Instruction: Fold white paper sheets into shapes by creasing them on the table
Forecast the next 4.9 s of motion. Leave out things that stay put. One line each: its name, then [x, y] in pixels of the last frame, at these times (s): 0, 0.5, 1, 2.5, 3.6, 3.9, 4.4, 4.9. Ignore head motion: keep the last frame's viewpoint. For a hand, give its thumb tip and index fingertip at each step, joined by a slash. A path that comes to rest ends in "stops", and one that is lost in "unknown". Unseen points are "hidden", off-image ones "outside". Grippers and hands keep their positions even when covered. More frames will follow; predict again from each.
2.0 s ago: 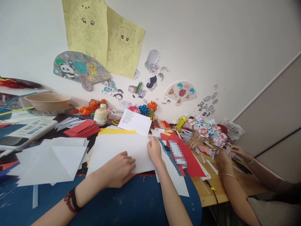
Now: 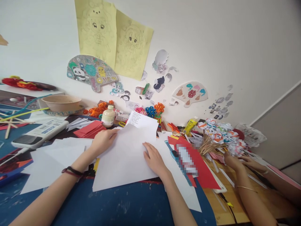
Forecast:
left hand: [115, 134]/[119, 131] [124, 158]/[135, 149] [125, 148]/[135, 146] [124, 150]/[132, 144] [124, 151]/[132, 144] [123, 150]/[131, 144] [109, 150]/[119, 141] [106, 150]/[116, 141]
right hand: [146, 152]/[143, 143] [140, 147]/[144, 136] [143, 148]/[144, 137] [141, 150]/[134, 144] [139, 153]/[135, 144] [135, 157]/[133, 146] stops

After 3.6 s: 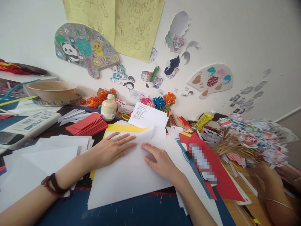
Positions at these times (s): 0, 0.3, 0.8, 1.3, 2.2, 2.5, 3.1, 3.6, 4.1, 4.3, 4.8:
white paper sheet: [134, 147] [133, 147] [129, 147] stops
left hand: [127, 154]/[137, 145] [126, 154]/[137, 145] [108, 154]/[122, 141] [104, 154]/[118, 141] [107, 155]/[120, 144] [106, 156]/[120, 145] [102, 157]/[118, 144] [103, 158]/[117, 143] [104, 159]/[118, 143] [110, 160]/[124, 140] [110, 158]/[122, 136]
right hand: [146, 157]/[141, 145] [142, 163]/[139, 147] stops

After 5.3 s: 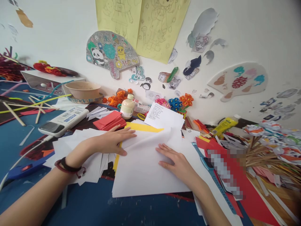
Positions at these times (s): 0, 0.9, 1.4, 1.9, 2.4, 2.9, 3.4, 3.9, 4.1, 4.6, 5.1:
left hand: [127, 153]/[138, 135] [111, 149]/[130, 132] [132, 151]/[142, 136] [148, 161]/[158, 157] [136, 154]/[148, 142] [121, 152]/[133, 133] [119, 151]/[133, 135] [115, 148]/[128, 135] [116, 162]/[125, 151] [131, 168]/[130, 153] [130, 161]/[131, 146]

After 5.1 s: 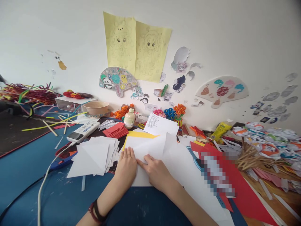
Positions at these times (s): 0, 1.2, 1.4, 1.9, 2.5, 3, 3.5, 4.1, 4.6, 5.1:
left hand: [130, 160]/[132, 149] [144, 150]/[149, 142] [147, 147]/[152, 141] [161, 140]/[164, 135] [162, 139]/[165, 135] [163, 166]/[167, 152] [161, 167]/[167, 155] [161, 167]/[164, 151] [159, 163]/[160, 147] [159, 160]/[159, 145]
right hand: [150, 169]/[137, 160] [149, 169]/[138, 159] [148, 170]/[138, 159] [150, 170]/[140, 159] [161, 154]/[155, 150] [169, 152]/[163, 144] [168, 152]/[162, 143] [162, 150]/[160, 143] [162, 150]/[160, 143] [160, 152]/[159, 143]

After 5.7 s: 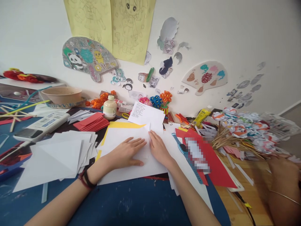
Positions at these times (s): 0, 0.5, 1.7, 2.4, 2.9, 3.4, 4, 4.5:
left hand: [143, 163]/[149, 143] [141, 155]/[145, 144] [127, 148]/[140, 141] [137, 155]/[144, 143] [140, 162]/[149, 153] [140, 162]/[149, 154] [138, 161]/[143, 149] [138, 160]/[143, 150]
right hand: [151, 140]/[148, 132] [155, 138]/[149, 130] [149, 133]/[147, 126] [146, 135]/[146, 127] [147, 135]/[146, 128] [147, 136]/[146, 128] [146, 136]/[146, 128] [142, 150]/[142, 137]

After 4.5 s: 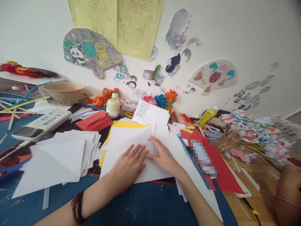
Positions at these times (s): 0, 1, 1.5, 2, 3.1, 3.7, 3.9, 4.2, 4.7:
white paper sheet: [136, 142] [132, 143] [132, 143] [132, 144] [131, 144] [132, 143] stops
left hand: [145, 163]/[149, 152] [116, 158]/[108, 144] [116, 157]/[113, 145] [135, 167]/[141, 152] [143, 171]/[146, 155] [124, 160]/[119, 146] [126, 158]/[122, 145] [132, 156]/[133, 144] [130, 146]/[136, 136]
right hand: [149, 152]/[148, 138] [149, 156]/[145, 142] [149, 157]/[145, 142] [149, 157]/[141, 145] [145, 150]/[138, 143] [148, 153]/[133, 147] [148, 153]/[134, 147] [148, 153]/[134, 146] [149, 153]/[138, 143]

